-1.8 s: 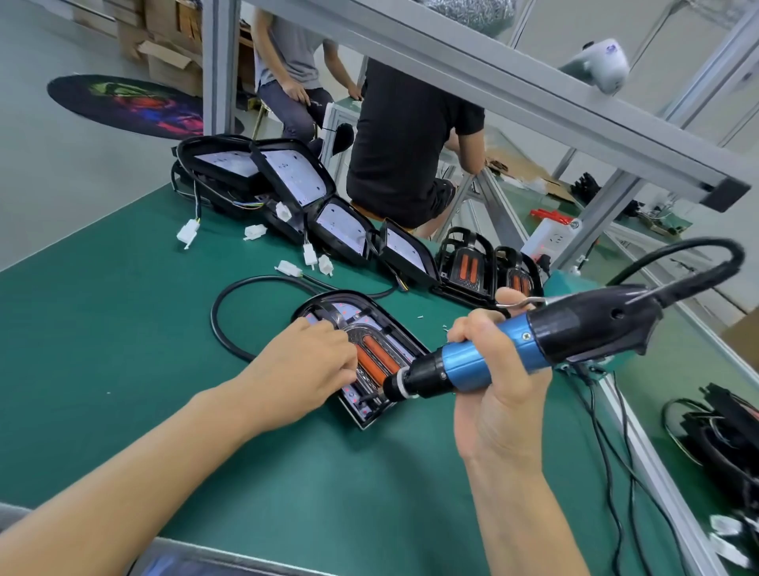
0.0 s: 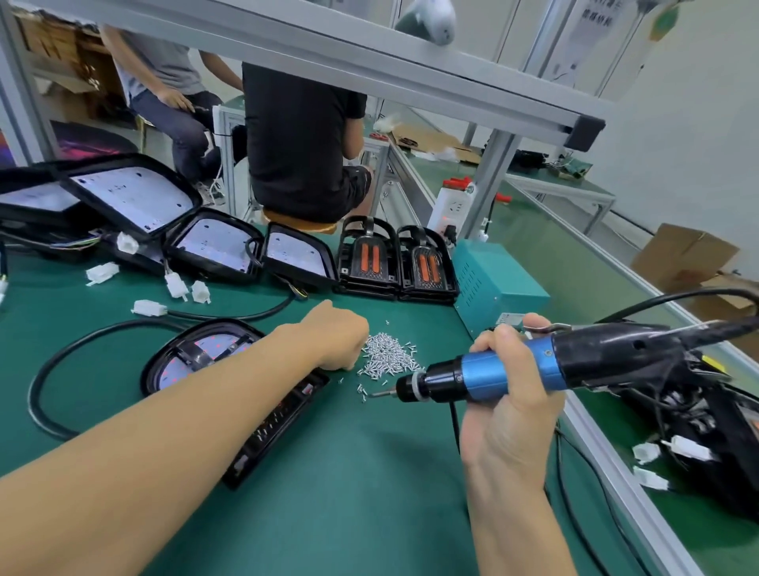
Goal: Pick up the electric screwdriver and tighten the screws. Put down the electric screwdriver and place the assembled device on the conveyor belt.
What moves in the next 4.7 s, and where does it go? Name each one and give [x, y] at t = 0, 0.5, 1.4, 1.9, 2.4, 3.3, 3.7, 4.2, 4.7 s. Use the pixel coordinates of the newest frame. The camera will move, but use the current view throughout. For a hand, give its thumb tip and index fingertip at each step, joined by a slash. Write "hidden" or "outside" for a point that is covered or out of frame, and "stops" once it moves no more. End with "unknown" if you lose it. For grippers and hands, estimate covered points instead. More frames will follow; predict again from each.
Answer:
blue and black electric screwdriver: [516, 369] [469, 337] [68, 342] [30, 330] outside [525, 324] [502, 392] [489, 403] [484, 396]
small silver screw: hidden [282, 370] [118, 405] hidden hidden hidden hidden hidden hidden
left hand: [340, 343]/[343, 350] [275, 370]/[272, 380] [149, 377]/[154, 379] [141, 387]/[145, 391] [143, 396]/[145, 400] [139, 427]/[162, 379] [165, 421]/[141, 371] [153, 403]/[107, 366] [137, 404]/[115, 361]
right hand: [479, 336]/[490, 332] [466, 288]/[504, 277] [224, 285]/[261, 256] [192, 285]/[221, 261] [178, 285]/[182, 281] [502, 279]/[535, 285] [461, 372]/[509, 359] [459, 365]/[482, 368] [260, 380]/[268, 380]

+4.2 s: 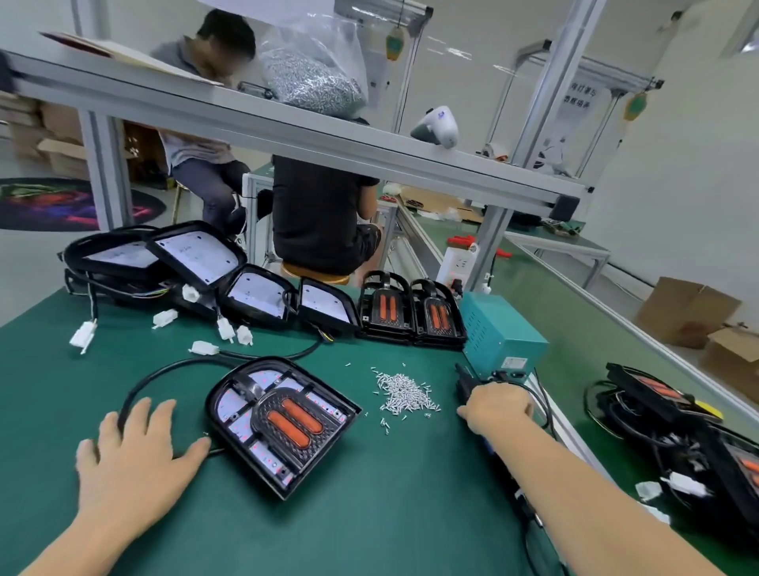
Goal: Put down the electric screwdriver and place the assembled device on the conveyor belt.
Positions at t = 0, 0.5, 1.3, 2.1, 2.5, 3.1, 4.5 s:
assembled black lamp with orange strips: [282, 422] [280, 424] [396, 330] [379, 317] [363, 310] [357, 329] [654, 448]
left hand: [207, 430]/[168, 397] [195, 430]/[178, 392] [317, 373]/[321, 349] [314, 347]/[292, 340] [308, 332]/[318, 302] [333, 330]/[337, 314] [631, 427]/[633, 426]
right hand: [468, 403]/[488, 407] [299, 410]/[304, 411] [417, 346]/[413, 342] [400, 340]/[385, 333] [382, 328]/[383, 324] [396, 319]/[429, 283] [715, 472]/[722, 426]

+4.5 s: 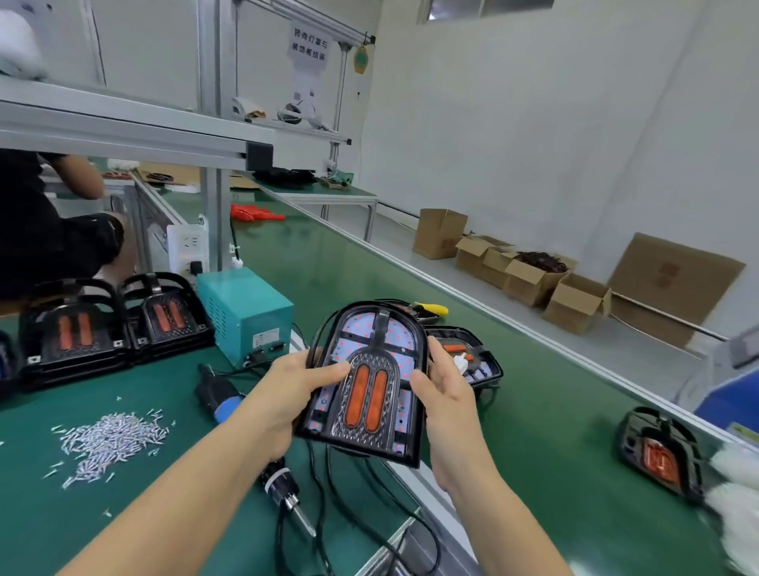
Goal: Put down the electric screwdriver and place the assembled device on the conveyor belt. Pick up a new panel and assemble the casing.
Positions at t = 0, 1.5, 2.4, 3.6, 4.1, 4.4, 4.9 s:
assembled black lamp with orange strips: [370, 380] [434, 355] [492, 421] [515, 411] [515, 411] [515, 411] hidden
left hand: [350, 370]/[354, 367] [404, 359]/[391, 331] [473, 399]/[474, 384] [386, 411]/[391, 391] [236, 420]/[219, 372] [72, 493]/[59, 432] outside
right hand: [415, 377]/[408, 338] [476, 353]/[481, 323] [484, 417]/[494, 366] [463, 389]/[484, 343] [261, 409]/[281, 366] [82, 475]/[96, 424] outside

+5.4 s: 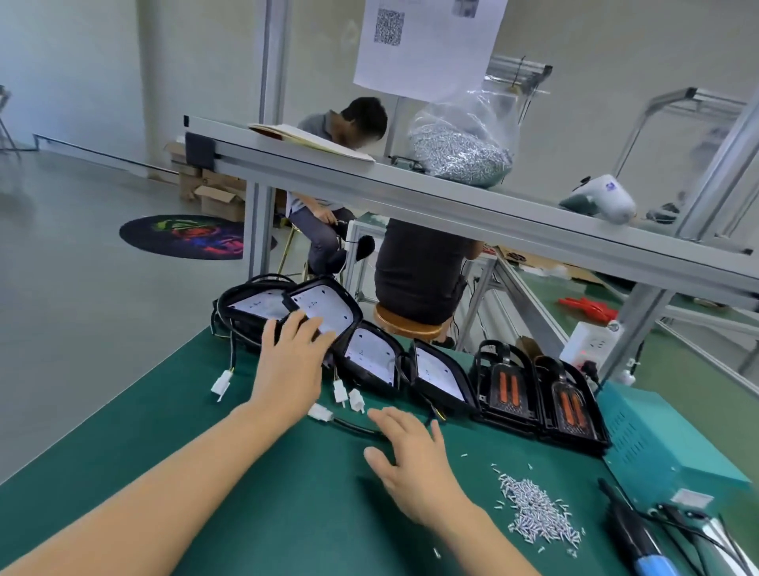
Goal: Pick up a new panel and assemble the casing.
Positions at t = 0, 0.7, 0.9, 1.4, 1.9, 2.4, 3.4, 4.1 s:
white LED panel in black housing: [441, 376] [436, 372] [436, 371] [456, 348] [397, 430] [350, 497] [411, 498] [412, 501]
left hand: [315, 356]/[331, 323] [322, 357]/[338, 334] [375, 443]/[382, 417] [359, 421]/[367, 422] [346, 410]/[355, 424] [318, 461]/[322, 446] [370, 471]/[368, 439] [368, 469]/[363, 438]
right hand: [369, 439]/[369, 400] [434, 400]/[435, 377] [446, 391]/[449, 398] [470, 378]/[470, 374] [435, 486]/[419, 484] [415, 566]/[385, 562] [513, 438]/[523, 400] [483, 390]/[519, 391]

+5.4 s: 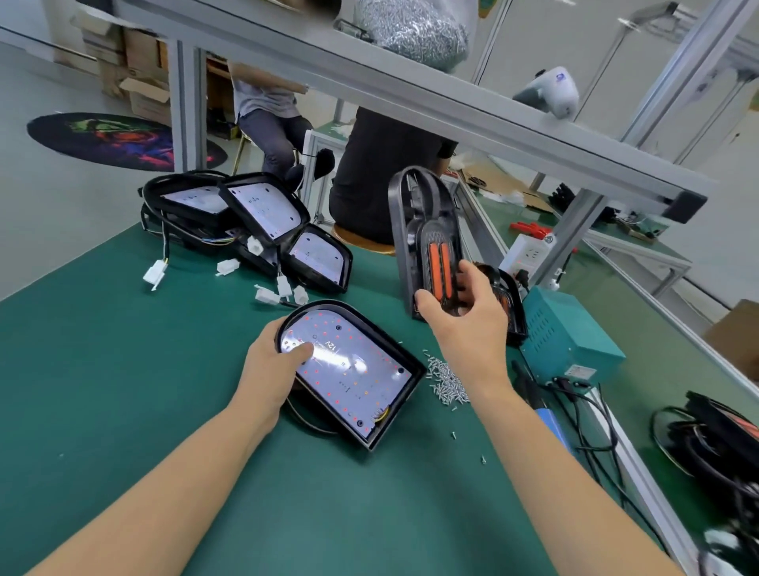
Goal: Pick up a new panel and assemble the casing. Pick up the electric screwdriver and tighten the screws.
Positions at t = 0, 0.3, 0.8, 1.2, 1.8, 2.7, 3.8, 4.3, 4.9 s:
blue and black electric screwdriver: [549, 425] [549, 425] [549, 425] [549, 425] [549, 425] [546, 440] [542, 432] [629, 388] [614, 326]
white LED panel in black housing: [350, 371] [348, 369] [327, 395] [325, 403] [323, 389] [338, 400] stops
black cover with orange strips: [429, 247] [469, 285] [362, 378] [348, 398] [342, 394] [352, 401] stops
left hand: [308, 346]/[306, 323] [293, 321]/[308, 328] [291, 321]/[322, 344] [286, 326]/[326, 355] [275, 350]/[289, 338] [467, 411]/[487, 414] [478, 422]/[486, 420] [422, 345]/[432, 342] [382, 346]/[387, 340]
right hand: [419, 290]/[456, 259] [449, 335]/[485, 305] [363, 439]/[398, 382] [352, 464]/[386, 403] [340, 439]/[365, 385] [535, 445]/[560, 442] [530, 448]/[556, 443] [586, 379]/[598, 369] [597, 282]/[621, 271]

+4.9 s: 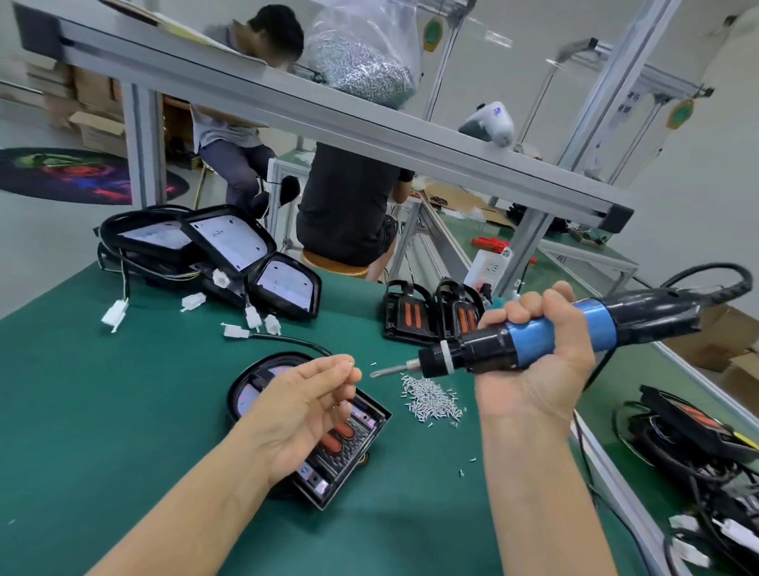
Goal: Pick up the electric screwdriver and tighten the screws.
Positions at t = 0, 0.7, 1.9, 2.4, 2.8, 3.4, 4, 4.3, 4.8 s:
blue and black electric screwdriver: [557, 333] [518, 324] [474, 347] [444, 339] [409, 331] [391, 326] [380, 320] [380, 321] [371, 323]
black cover with orange strips: [330, 428] [330, 428] [330, 428] [315, 419] [321, 419] stops
small silver screw: [357, 376] [348, 372] [323, 364] [312, 371] [303, 372] [293, 377] [289, 380] [288, 381] hidden
left hand: [351, 369]/[356, 363] [347, 382]/[356, 371] [318, 372]/[324, 360] [294, 383]/[241, 352] [308, 400]/[259, 341] stops
right hand: [537, 294]/[557, 283] [488, 287]/[517, 271] [445, 321]/[478, 294] [415, 320]/[451, 292] [386, 315]/[420, 286] [369, 310]/[401, 279] [354, 308]/[388, 283] [355, 308]/[389, 294] [345, 320]/[378, 292]

